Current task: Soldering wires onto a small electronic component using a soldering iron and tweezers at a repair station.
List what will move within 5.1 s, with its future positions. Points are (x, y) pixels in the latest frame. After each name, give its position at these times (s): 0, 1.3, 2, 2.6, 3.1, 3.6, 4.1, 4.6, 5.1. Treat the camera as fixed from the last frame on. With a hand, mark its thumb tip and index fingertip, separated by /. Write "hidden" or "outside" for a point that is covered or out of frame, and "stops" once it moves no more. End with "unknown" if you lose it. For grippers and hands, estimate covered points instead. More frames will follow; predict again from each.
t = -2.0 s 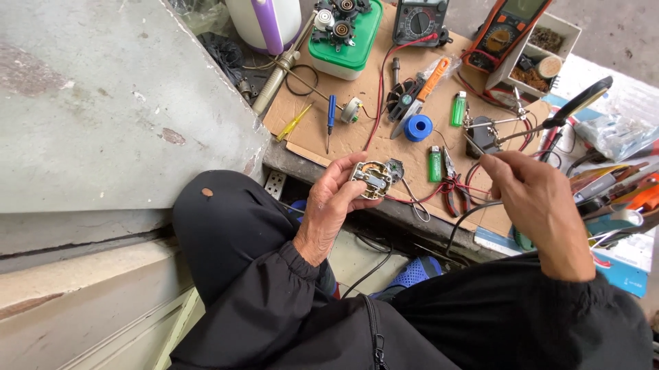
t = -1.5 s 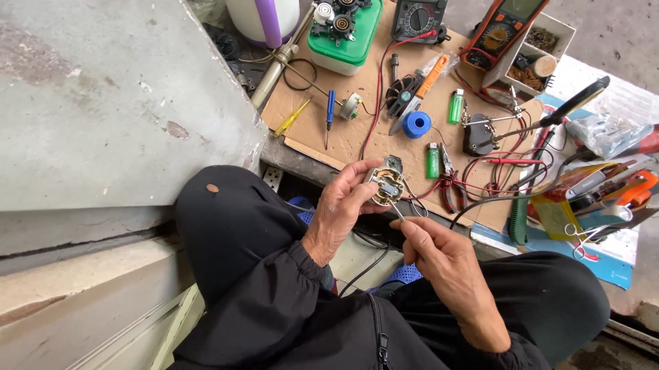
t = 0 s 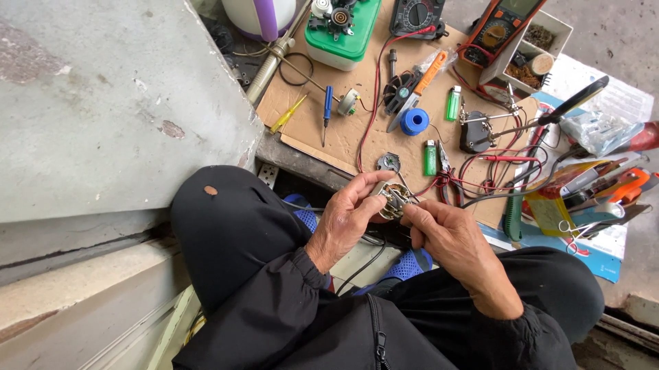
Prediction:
right hand: (406, 202)/(408, 238) (407, 207)/(406, 239) (403, 210)/(400, 239) (401, 210)/(401, 243) (402, 208)/(395, 232) (400, 210)/(397, 236) (403, 213)/(396, 240) (409, 218)/(397, 231) (407, 214)/(393, 223)

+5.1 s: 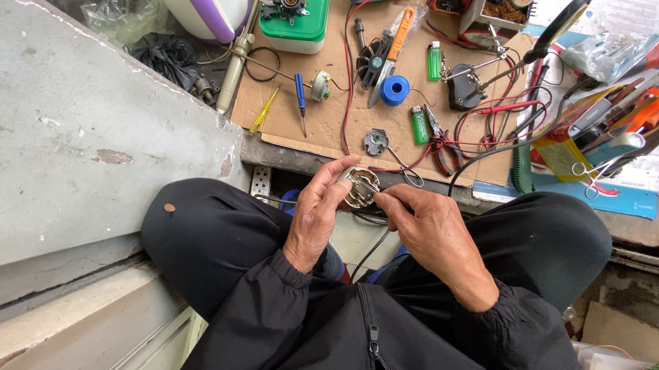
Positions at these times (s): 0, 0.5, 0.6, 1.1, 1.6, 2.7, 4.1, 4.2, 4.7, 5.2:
round electrical switch component: (361, 187) (361, 186) (361, 186) (361, 185) (361, 185) (352, 151) (366, 161) (368, 163) stops
long metal tweezers: (383, 196) (382, 195) (381, 195) (382, 195) (382, 196) (435, 150) (431, 154) (431, 157) stops
left hand: (349, 183)/(360, 158) (349, 183)/(359, 157) (349, 183)/(358, 156) (349, 180)/(357, 154) (347, 181)/(356, 154) (334, 142)/(344, 129) (348, 159)/(354, 145) (351, 162)/(356, 147) (357, 166)/(359, 146) (359, 165)/(360, 145)
right hand: (385, 193)/(373, 205) (383, 190)/(371, 203) (383, 190)/(372, 203) (382, 191)/(374, 206) (385, 189)/(372, 204) (436, 146)/(427, 129) (406, 156)/(412, 148) stops

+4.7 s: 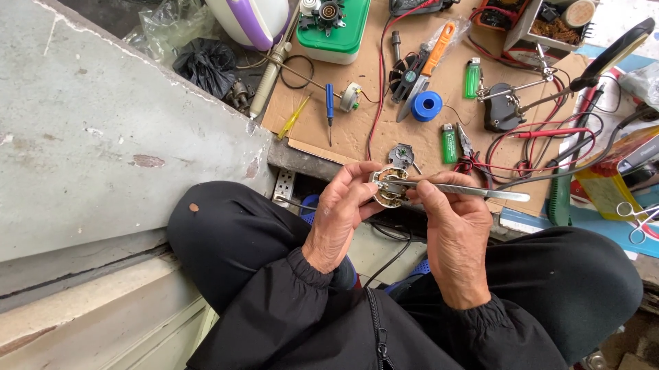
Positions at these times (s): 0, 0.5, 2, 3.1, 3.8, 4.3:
long metal tweezers: (455, 189) (456, 190) (462, 200) (442, 222) (453, 211) (457, 203)
left hand: (377, 187)/(381, 166) (378, 186)/(382, 165) (375, 183)/(381, 167) (374, 184)/(380, 168) (370, 181)/(376, 167) (366, 167)/(376, 155)
right hand: (424, 184)/(432, 179) (422, 183)/(432, 179) (421, 187)/(430, 182) (408, 197)/(414, 196) (414, 192)/(422, 188) (416, 185)/(426, 181)

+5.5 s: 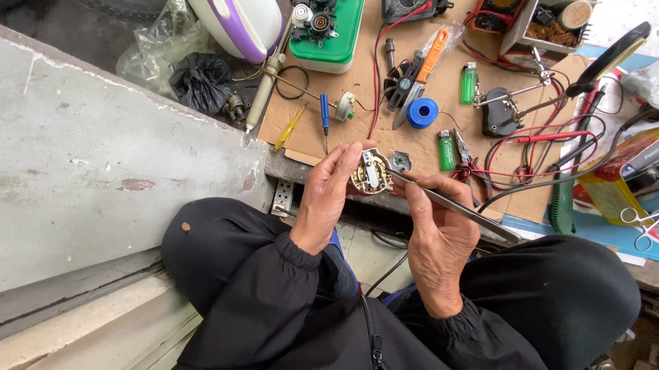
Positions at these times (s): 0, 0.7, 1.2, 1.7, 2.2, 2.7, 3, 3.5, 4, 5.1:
round electrical switch component: (371, 172) (393, 153) (398, 150) (396, 152) (394, 152) (386, 176) (392, 178) (379, 155) (383, 142) (388, 148)
long metal tweezers: (453, 206) (475, 190) (473, 187) (466, 190) (466, 189) (465, 207) (471, 212) (456, 186) (459, 168) (481, 165)
left hand: (356, 148)/(377, 147) (381, 120)/(400, 140) (384, 116)/(405, 141) (382, 116)/(405, 141) (381, 117)/(405, 142) (373, 135)/(405, 158) (385, 136)/(415, 161) (365, 125)/(389, 139) (368, 110)/(390, 130) (373, 118)/(393, 140)
right hand: (413, 186)/(419, 181) (440, 168)/(450, 167) (436, 168)/(444, 162) (431, 169)/(439, 165) (430, 169)/(437, 165) (425, 185)/(431, 183) (430, 191)/(435, 187) (413, 169)/(416, 165) (419, 150)/(421, 146) (433, 153)/(438, 150)

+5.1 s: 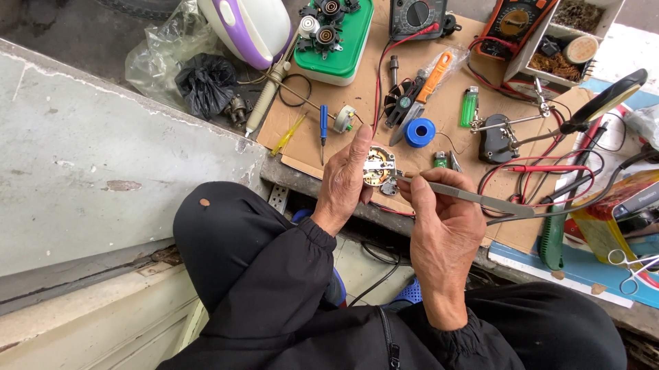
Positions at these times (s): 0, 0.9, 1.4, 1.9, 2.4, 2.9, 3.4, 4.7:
round electrical switch component: (377, 166) (380, 169) (379, 169) (356, 177) (342, 190) (326, 186) (308, 181) (315, 185)
long metal tweezers: (462, 195) (452, 199) (450, 196) (423, 218) (438, 267) (433, 285) (421, 244) (378, 189)
steel locking forceps: hidden hidden hidden hidden hidden (410, 214) (410, 214) (426, 213)
left hand: (363, 136)/(384, 158) (368, 134)/(371, 176) (368, 135)/(376, 172) (364, 187)/(372, 155) (354, 199)/(358, 169) (340, 194)/(337, 165) (325, 191)/(318, 156) (322, 181)/(322, 159)
right hand: (416, 178)/(422, 175) (413, 187)/(415, 185) (414, 186)/(418, 183) (390, 199)/(394, 193) (412, 217)/(419, 215) (424, 243)/(432, 226) (420, 235)/(423, 225) (415, 225)/(425, 233)

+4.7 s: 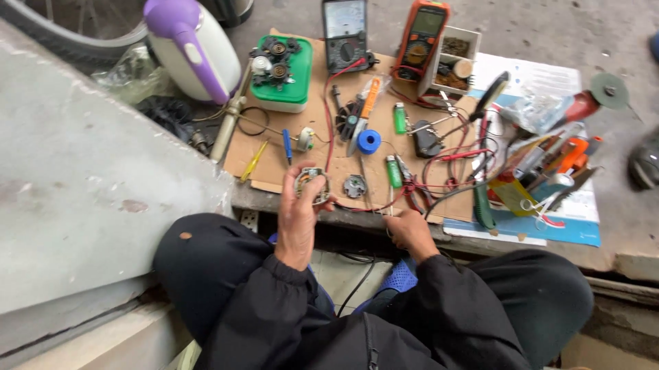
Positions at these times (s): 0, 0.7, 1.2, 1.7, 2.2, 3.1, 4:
round electrical switch component: (312, 186) (330, 188) (332, 190) (336, 191) (338, 192) (326, 184) (329, 175)
steel locking forceps: (390, 209) (347, 228) (344, 228) (342, 228) (344, 230) (322, 228) hidden
left hand: (319, 180)/(312, 164) (322, 185)/(328, 167) (325, 188)/(329, 170) (327, 188)/(330, 174) (327, 187)/(330, 177) (326, 208)/(322, 217) (322, 192)/(319, 192)
right hand: (384, 221)/(393, 226) (348, 252)/(333, 249) (344, 249)/(322, 238) (335, 243)/(317, 232) (336, 245)/(321, 245) (306, 238)/(299, 249) (368, 192)/(375, 190)

